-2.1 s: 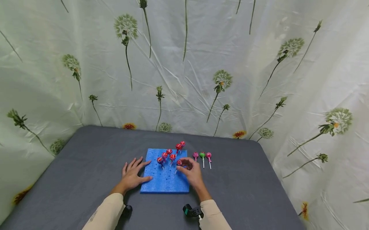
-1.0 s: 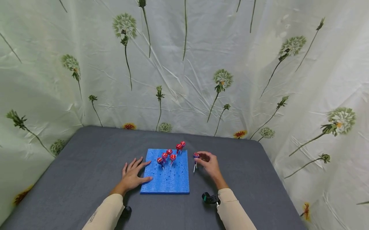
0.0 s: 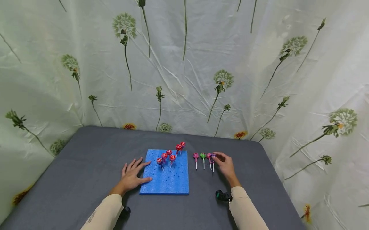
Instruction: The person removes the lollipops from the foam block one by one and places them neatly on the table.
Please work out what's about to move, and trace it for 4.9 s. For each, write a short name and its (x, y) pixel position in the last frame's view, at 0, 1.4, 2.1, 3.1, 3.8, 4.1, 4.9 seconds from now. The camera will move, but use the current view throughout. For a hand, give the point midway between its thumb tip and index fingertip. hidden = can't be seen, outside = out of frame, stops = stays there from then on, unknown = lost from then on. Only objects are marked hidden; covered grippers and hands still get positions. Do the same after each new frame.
right hand: (212, 156) (214, 155) (214, 155) (213, 152) (196, 154) (189, 155) (174, 158)

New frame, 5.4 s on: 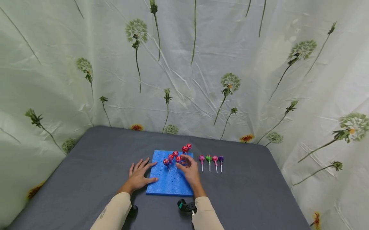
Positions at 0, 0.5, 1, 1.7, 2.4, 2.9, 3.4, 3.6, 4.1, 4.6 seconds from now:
pink lollipop: (178, 160) (178, 160) (182, 158) (190, 160) (201, 161) (209, 161) (219, 159) (223, 159) (228, 159) (228, 161)
right hand: (177, 160) (177, 160) (179, 157) (189, 160) (200, 159) (208, 159) (218, 156) (222, 156) (227, 157) (228, 159)

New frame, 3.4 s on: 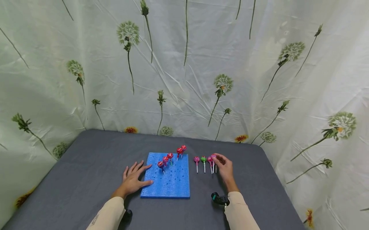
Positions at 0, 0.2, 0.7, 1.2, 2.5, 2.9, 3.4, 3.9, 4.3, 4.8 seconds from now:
pink lollipop: (213, 160) (217, 160) (223, 160) stops
right hand: (213, 157) (216, 157) (222, 158) (222, 160) (222, 159) (223, 158) (224, 157) (218, 152) (204, 148) (191, 148)

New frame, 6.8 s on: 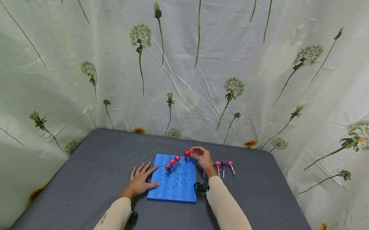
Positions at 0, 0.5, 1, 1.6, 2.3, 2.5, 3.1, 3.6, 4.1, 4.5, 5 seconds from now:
pink lollipop: (191, 152) (191, 152) (194, 152) (199, 161) (206, 176) (207, 179) (207, 182) stops
right hand: (190, 152) (190, 152) (193, 151) (197, 160) (205, 174) (206, 177) (205, 181) stops

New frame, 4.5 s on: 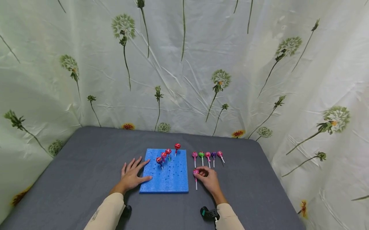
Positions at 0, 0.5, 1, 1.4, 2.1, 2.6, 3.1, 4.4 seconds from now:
right hand: (194, 173) (194, 173) (200, 165) (195, 159) (186, 148) (179, 146) (174, 147) (173, 148)

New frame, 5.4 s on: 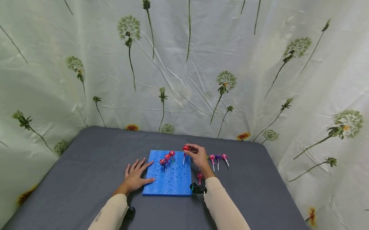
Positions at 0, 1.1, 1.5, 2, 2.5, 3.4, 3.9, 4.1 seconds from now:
red lollipop: (186, 150) (196, 155) (197, 159) (202, 165) (207, 172) (207, 176) stops
right hand: (183, 149) (194, 154) (196, 158) (201, 165) (205, 170) (206, 176) stops

